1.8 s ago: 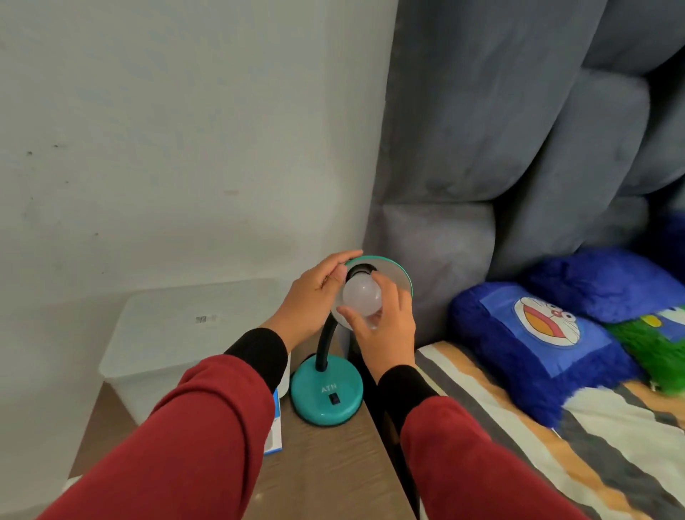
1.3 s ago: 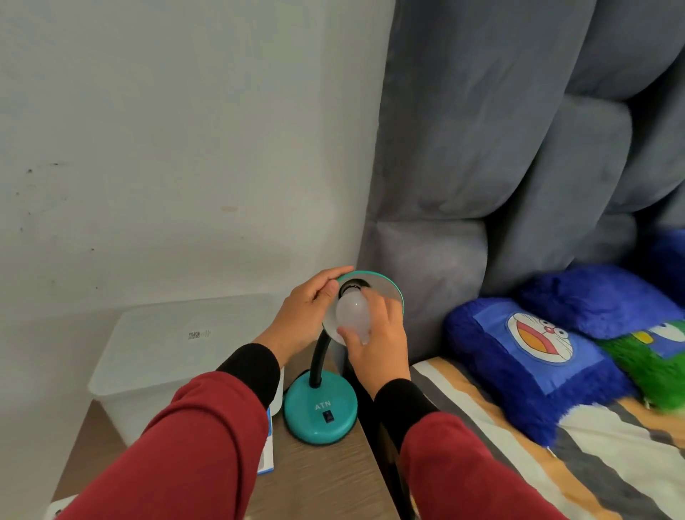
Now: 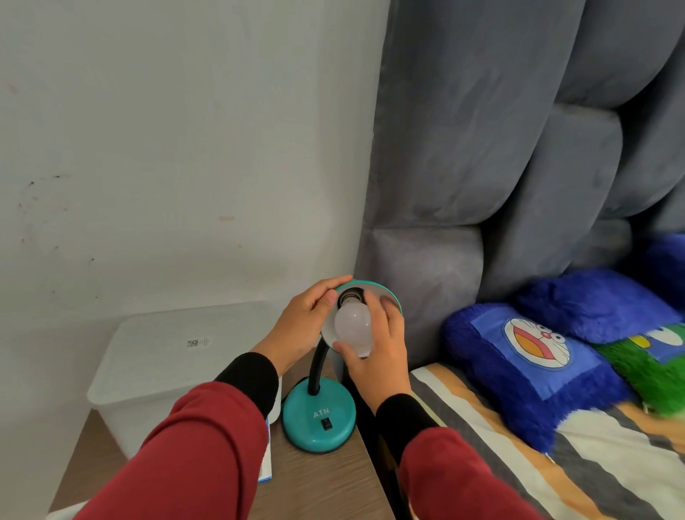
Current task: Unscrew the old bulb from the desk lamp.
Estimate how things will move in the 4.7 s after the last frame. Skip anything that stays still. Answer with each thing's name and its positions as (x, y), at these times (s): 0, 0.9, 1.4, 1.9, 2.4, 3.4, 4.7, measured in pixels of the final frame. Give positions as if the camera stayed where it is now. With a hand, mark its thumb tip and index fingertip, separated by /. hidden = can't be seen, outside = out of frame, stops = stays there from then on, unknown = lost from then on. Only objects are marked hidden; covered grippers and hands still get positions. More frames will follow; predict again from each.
white light bulb: (353, 323) (353, 319) (356, 320) (351, 318) (352, 321) (357, 324) (334, 376)
left hand: (335, 288)/(354, 274) (336, 287)/(356, 275) (335, 288)/(354, 274) (335, 287)/(354, 273) (335, 290)/(356, 276) (335, 288)/(354, 273) (239, 411)/(215, 402)
right hand: (339, 341)/(364, 290) (345, 339)/(350, 289) (334, 334)/(363, 293) (339, 337)/(360, 293) (339, 339)/(347, 293) (345, 339)/(356, 298) (325, 390)/(335, 372)

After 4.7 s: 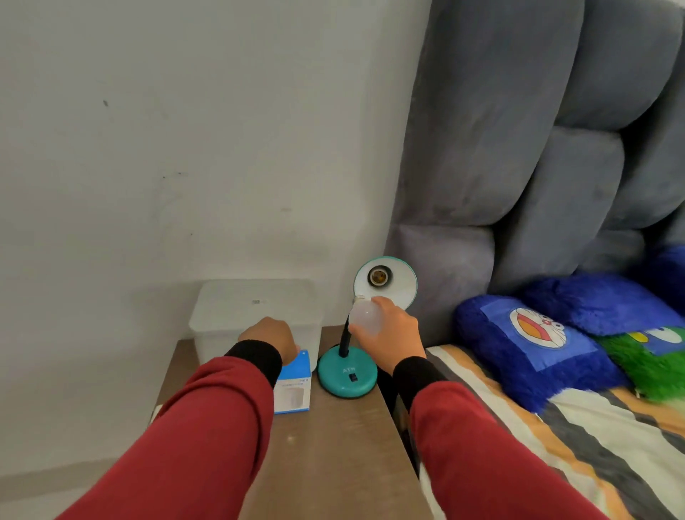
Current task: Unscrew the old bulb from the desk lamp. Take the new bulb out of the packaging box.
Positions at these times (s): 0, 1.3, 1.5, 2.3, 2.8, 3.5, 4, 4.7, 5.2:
white light bulb: (365, 315) (326, 412) (320, 415) stops
white light bulb: hidden hidden hidden hidden hidden (288, 365) (288, 363) (291, 355) (311, 341)
left hand: (294, 341)/(276, 337) (285, 374)/(280, 358) (284, 372)/(281, 358) (285, 377)/(274, 368) (284, 377)/(277, 353) (287, 372)/(289, 318) (293, 374)/(287, 315) stops
right hand: (358, 321)/(366, 314) (319, 403)/(338, 377) (312, 370)/(320, 349) (306, 366)/(303, 353) (294, 375)/(296, 349) (304, 341)/(308, 323) (285, 372)/(296, 349) (288, 364)/(303, 336) (315, 333)/(324, 307)

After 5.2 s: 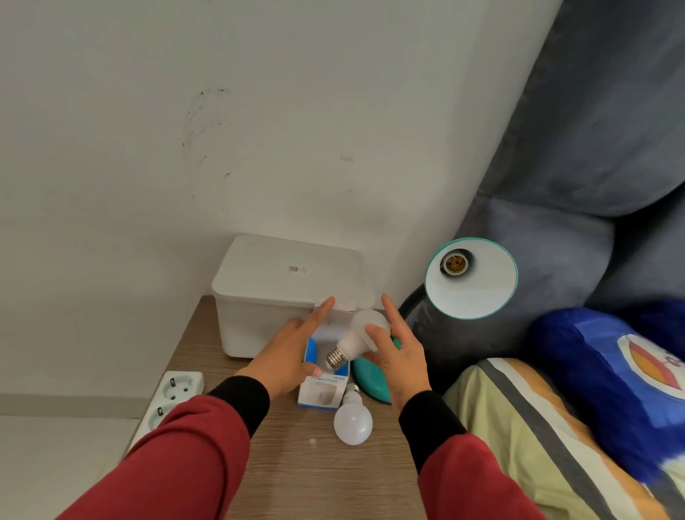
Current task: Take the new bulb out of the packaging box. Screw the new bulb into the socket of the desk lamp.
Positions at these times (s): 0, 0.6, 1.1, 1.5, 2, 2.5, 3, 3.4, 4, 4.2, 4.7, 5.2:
white light bulb: (361, 335) (373, 323) (365, 324) (362, 322) (364, 324) (367, 325) (371, 317) (492, 299) (471, 285) (473, 282) stops
left hand: (325, 367)/(332, 291) (323, 368)/(334, 325) (334, 371)/(340, 354) (331, 381)/(328, 366) (329, 380)/(329, 367) (317, 402)/(326, 374) (332, 366)/(325, 327) (394, 276)/(405, 235) (431, 257)/(461, 227) stops
right hand: (365, 324)/(382, 292) (388, 315)/(387, 308) (370, 305)/(383, 299) (368, 303)/(378, 298) (371, 307)/(377, 305) (372, 310)/(377, 307) (373, 299)/(379, 295) (464, 307)/(501, 279) (444, 285)/(491, 267) (449, 280)/(480, 254) (448, 273)/(491, 252) (446, 276)/(480, 249)

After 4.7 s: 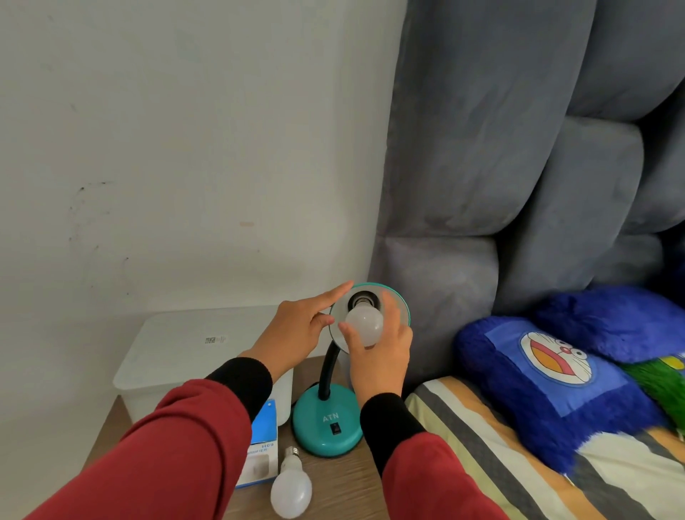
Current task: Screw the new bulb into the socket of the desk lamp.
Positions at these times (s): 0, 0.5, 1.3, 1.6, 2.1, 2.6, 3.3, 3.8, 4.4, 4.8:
left hand: (331, 309)/(349, 272) (330, 308)/(348, 271) (331, 309)/(346, 269) (330, 308)/(343, 267) (329, 308)/(340, 267) (331, 307)/(340, 266) (331, 307)/(342, 266) (328, 307)/(339, 267) (329, 310)/(341, 269) (326, 319)/(329, 276)
right hand: (345, 320)/(381, 292) (343, 323)/(370, 291) (342, 333)/(361, 293) (349, 325)/(377, 292) (346, 331)/(369, 298) (347, 317)/(388, 303) (346, 322)/(383, 301) (348, 313)/(375, 314) (351, 316)/(384, 306) (349, 333)/(396, 297)

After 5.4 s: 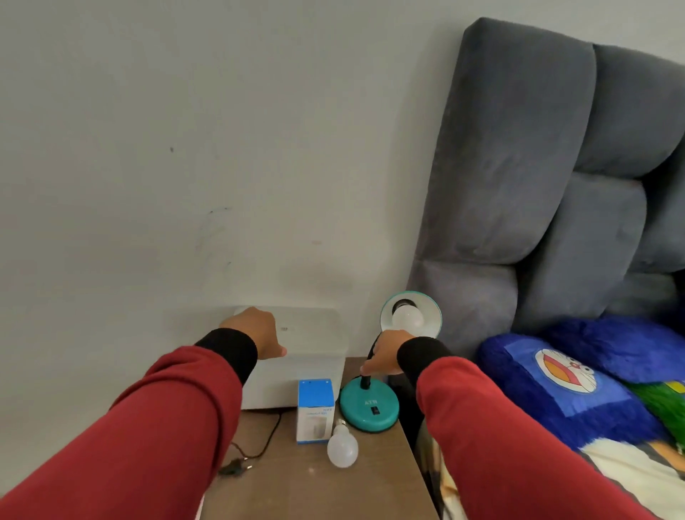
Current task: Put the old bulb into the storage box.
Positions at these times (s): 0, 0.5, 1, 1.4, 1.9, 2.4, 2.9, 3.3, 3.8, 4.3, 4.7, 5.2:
white light bulb: (342, 446) (342, 446) (342, 446) (342, 446) (342, 446) (342, 446) (342, 446) (342, 446) (342, 446) (339, 442) (350, 413) (333, 317)
white storage box lid: (289, 330) (289, 330) (287, 331) (287, 323) (276, 360) outside outside outside stops
left hand: (286, 344)/(269, 324) (246, 333)/(228, 325) (265, 334)/(246, 318) (263, 329)/(243, 308) (242, 375)/(215, 339) outside outside outside (269, 488)/(244, 477) (276, 449)/(255, 443) (278, 432)/(258, 424) (274, 325)/(260, 316)
right hand: (360, 368)/(378, 364) (319, 331)/(335, 322) (310, 334)/(329, 325) (308, 326)/(330, 311) (306, 373)/(337, 341) outside/(383, 497) outside outside (350, 490)/(353, 449) (317, 461)/(343, 409) (333, 421)/(352, 395) (317, 323)/(334, 302)

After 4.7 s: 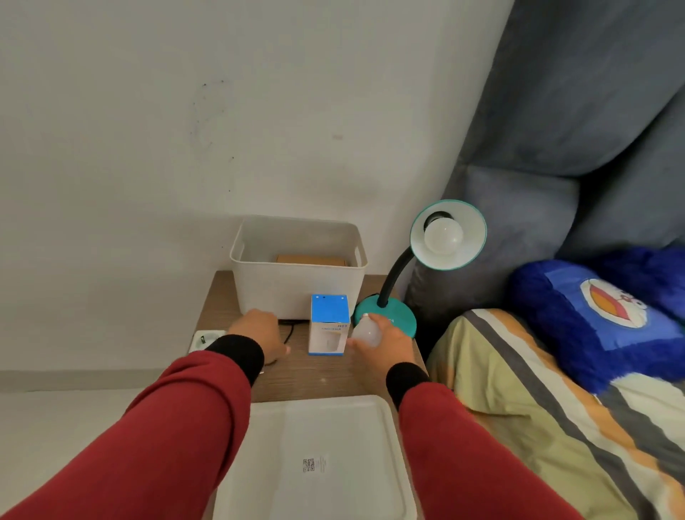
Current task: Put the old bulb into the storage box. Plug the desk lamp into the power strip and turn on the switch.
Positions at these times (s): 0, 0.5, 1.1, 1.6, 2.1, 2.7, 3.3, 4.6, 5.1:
white light bulb: (367, 331) (355, 228) (326, 242) (324, 254) (322, 257) (335, 258) (335, 258) hidden hidden
white storage box lid: (314, 464) (314, 464) (314, 464) (314, 464) (314, 464) (314, 464) (318, 462) (302, 288) (302, 235)
left hand: (290, 345)/(269, 335) (285, 231)/(268, 221) (289, 247)/(275, 242) (283, 255)/(270, 251) (284, 251)/(268, 245) (265, 260)/(244, 245) (284, 471)/(252, 445) (262, 326)/(216, 267) (271, 247)/(235, 209)
right hand: (349, 338)/(370, 313) (335, 232)/(357, 209) (310, 245)/(326, 230) (310, 260)/(323, 244) (318, 252)/(328, 248) (356, 281)/(374, 268) (370, 488)/(383, 440) (349, 313)/(380, 279) (334, 243)/(361, 226)

